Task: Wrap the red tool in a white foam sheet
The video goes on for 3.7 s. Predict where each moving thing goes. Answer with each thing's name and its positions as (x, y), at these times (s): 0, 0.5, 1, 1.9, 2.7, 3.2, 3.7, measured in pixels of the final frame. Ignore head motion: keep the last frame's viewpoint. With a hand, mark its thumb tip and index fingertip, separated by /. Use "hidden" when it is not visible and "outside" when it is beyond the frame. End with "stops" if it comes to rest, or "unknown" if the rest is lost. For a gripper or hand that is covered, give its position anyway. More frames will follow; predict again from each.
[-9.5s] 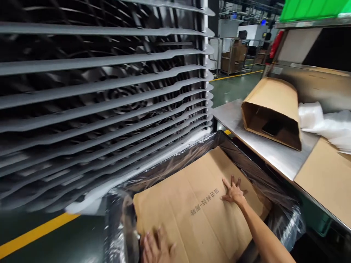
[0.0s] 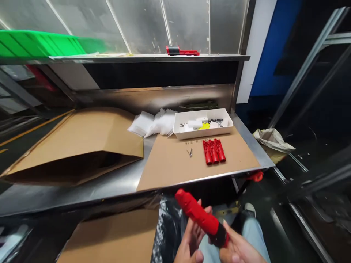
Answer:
red tool with black grip: (202, 218) outside outside (181, 256) (186, 249) outside outside
right hand: (224, 219)/(231, 262) outside outside outside/(204, 252) outside/(206, 255) (200, 182)/(200, 178) (188, 162)/(191, 161)

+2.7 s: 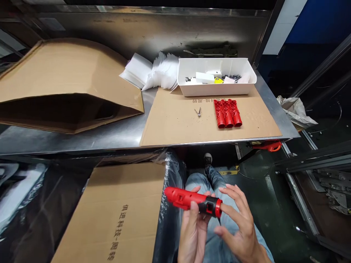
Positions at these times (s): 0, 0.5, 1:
red tool with black grip: (193, 202) (145, 210) (165, 220)
left hand: (193, 201)/(197, 190) (159, 205)/(158, 192) (156, 218)/(164, 199)
right hand: (217, 228)/(215, 210) (211, 141)/(210, 137) (194, 120)/(198, 119)

